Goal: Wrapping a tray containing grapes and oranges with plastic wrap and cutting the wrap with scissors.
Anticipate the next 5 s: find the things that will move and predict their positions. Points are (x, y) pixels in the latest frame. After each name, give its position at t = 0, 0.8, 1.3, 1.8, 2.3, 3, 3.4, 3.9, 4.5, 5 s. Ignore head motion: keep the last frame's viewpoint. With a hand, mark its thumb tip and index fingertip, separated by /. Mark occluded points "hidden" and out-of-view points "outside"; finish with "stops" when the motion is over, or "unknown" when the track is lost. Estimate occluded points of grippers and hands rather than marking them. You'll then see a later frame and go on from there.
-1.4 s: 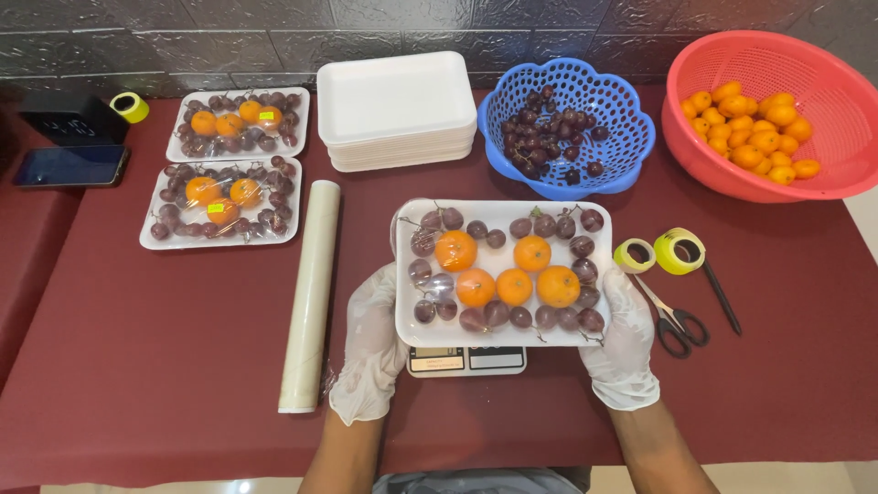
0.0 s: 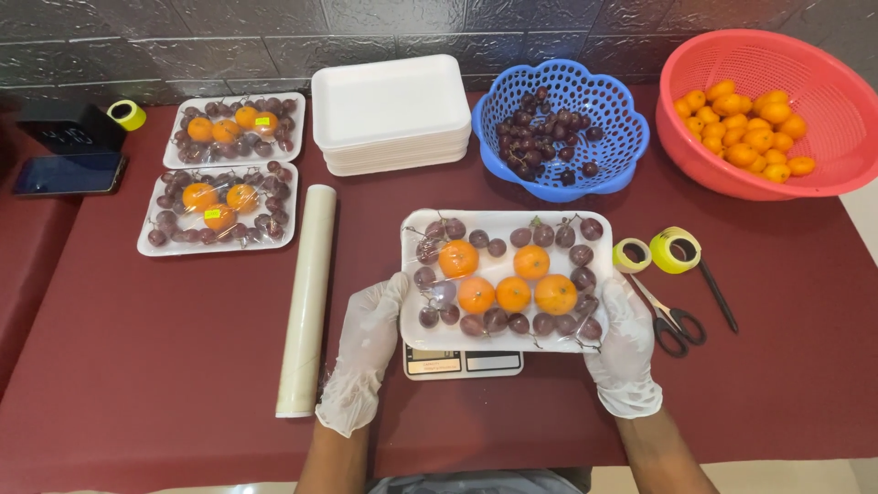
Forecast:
plastic-wrapped white tray of grapes and five oranges: (506, 281) (501, 295) (496, 299) (494, 300) (496, 306) (503, 307) (505, 312) (498, 302) (499, 308) (506, 303)
left hand: (412, 278)/(423, 312) (385, 261)/(422, 272) (391, 240)/(393, 253) (367, 234)/(379, 245) (359, 238)/(368, 255) (366, 240)/(366, 256) (369, 243)/(369, 259) (405, 252)/(399, 263) (427, 257)/(421, 226) (401, 267)/(425, 248)
right hand: (604, 279)/(594, 263) (604, 288)/(592, 277) (596, 287)/(582, 272) (603, 287)/(585, 277) (606, 286)/(588, 284) (605, 286)/(592, 280) (606, 285)/(591, 276) (603, 280)/(586, 268) (606, 287)/(589, 276) (608, 282)/(591, 274)

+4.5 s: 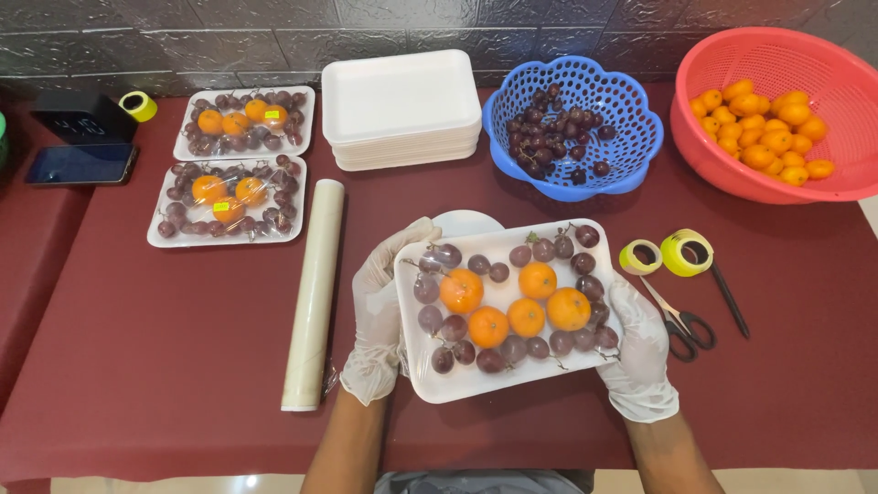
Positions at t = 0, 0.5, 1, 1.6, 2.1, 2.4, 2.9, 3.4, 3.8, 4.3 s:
plastic-wrapped white tray of grapes and five oranges: (508, 309) (514, 304) (504, 307) (504, 306) (499, 308) (499, 304) (489, 285) (478, 272) stops
left hand: (436, 256)/(431, 225) (410, 266)/(434, 247) (422, 261)/(432, 265) (406, 266)/(403, 275) (407, 275)/(412, 278) (400, 271)/(410, 273) (401, 255)/(411, 260) (395, 244)/(405, 253) (396, 244)/(402, 258) (391, 246)/(400, 261)
right hand: (616, 289)/(599, 278) (619, 284)/(601, 276) (606, 291)/(590, 280) (610, 297)/(596, 283) (597, 296)/(582, 282) (596, 294)/(581, 279) (579, 271)/(561, 259) (554, 255)/(537, 253) stops

